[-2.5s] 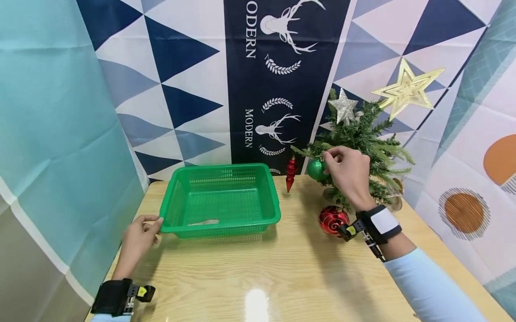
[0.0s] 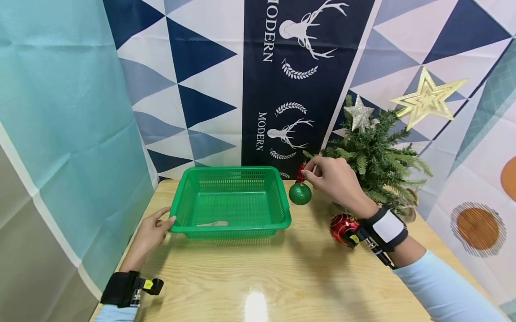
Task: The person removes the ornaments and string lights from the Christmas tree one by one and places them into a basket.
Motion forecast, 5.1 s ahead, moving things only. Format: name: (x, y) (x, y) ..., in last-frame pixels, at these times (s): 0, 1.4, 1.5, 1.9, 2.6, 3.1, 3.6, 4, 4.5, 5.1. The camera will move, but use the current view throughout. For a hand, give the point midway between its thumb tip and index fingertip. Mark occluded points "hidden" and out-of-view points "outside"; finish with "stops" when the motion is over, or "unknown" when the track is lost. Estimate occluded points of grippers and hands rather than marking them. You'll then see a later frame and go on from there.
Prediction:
small green glitter ball ornament: (300, 193) (280, 209) (278, 210) (272, 212) (263, 214) (252, 214) (241, 219) (215, 206) stops
red icicle-shaped ornament: (301, 174) (301, 174) (301, 174) (301, 174) (301, 174) (301, 174) (301, 174) (301, 174) (294, 181) (294, 185)
right hand: (313, 174) (291, 191) (289, 192) (282, 195) (272, 197) (261, 199) (249, 210) (256, 205) (312, 168) (311, 162)

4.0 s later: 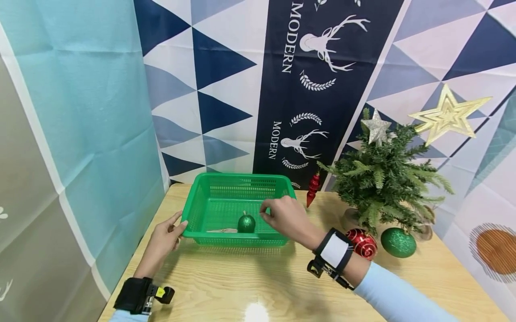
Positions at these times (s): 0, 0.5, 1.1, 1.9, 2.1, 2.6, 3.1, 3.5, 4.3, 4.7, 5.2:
red icicle-shaped ornament: (313, 189) (309, 191) (308, 195) (313, 183) (320, 183) (306, 187) (305, 193) (309, 199) (310, 195) stops
right hand: (270, 213) (327, 178) (326, 172) (335, 160) (339, 158) (329, 165) (324, 170) (324, 182) (324, 172) stops

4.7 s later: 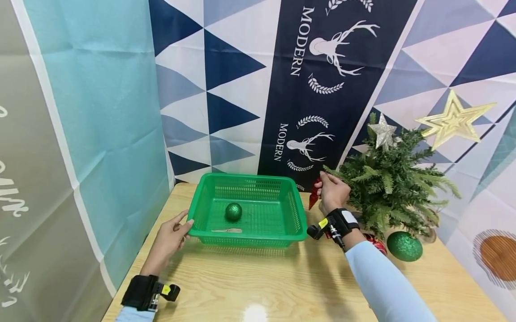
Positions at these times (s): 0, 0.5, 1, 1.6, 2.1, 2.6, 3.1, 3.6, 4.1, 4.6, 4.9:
red ball ornament with gold swirls: (376, 244) (376, 244) (376, 244) (376, 244) (376, 244) (376, 244) (395, 251) (383, 244) (357, 231) (354, 218) (336, 209)
right hand: (330, 172) (332, 175) (333, 167) (326, 173) (343, 214) (407, 239) (406, 235) (402, 232) (380, 218) (363, 203) (348, 193)

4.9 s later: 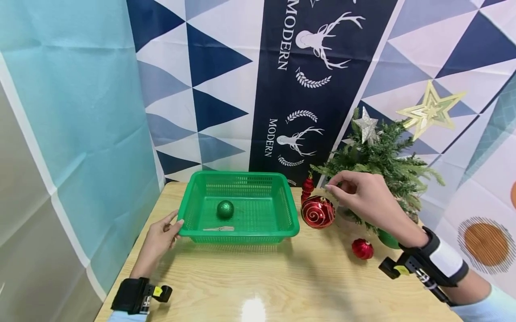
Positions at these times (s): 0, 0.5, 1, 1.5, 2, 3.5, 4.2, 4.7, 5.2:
red ball ornament with gold swirls: (318, 212) (303, 212) (292, 214) (285, 214) (275, 217) (263, 225) (270, 225) stops
red icicle-shaped ornament: (307, 188) (307, 188) (307, 188) (307, 188) (307, 188) (307, 188) (296, 198) (301, 198) (298, 190)
right hand: (336, 189) (320, 190) (310, 192) (300, 194) (289, 198) (276, 213) (311, 174) (314, 174) (320, 166)

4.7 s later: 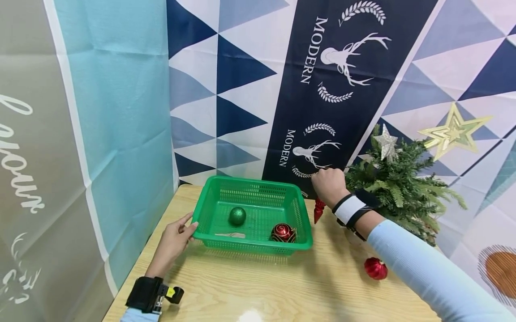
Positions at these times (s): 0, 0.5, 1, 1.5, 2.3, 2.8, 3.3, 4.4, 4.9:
red icicle-shaped ornament: (319, 208) (318, 200) (318, 199) (320, 195) (315, 194) (319, 195) (316, 196) (305, 200) (296, 204)
right hand: (331, 186) (339, 178) (342, 175) (342, 169) (344, 166) (343, 165) (336, 163) (323, 168) (316, 172)

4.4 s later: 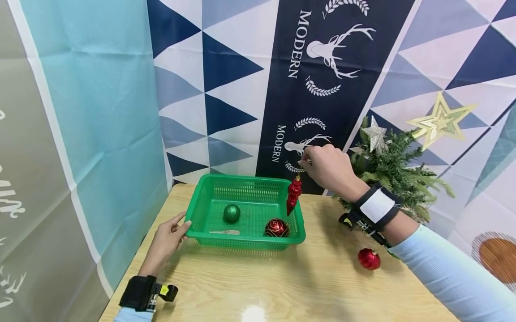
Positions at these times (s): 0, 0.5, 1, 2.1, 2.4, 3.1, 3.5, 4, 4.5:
red icicle-shaped ornament: (293, 195) (284, 199) (278, 209) (261, 221) (253, 222) (243, 226) (237, 229) (229, 229) (229, 229)
right hand: (311, 163) (303, 167) (294, 174) (276, 188) (269, 192) (254, 198) (246, 204) (270, 205) (365, 236)

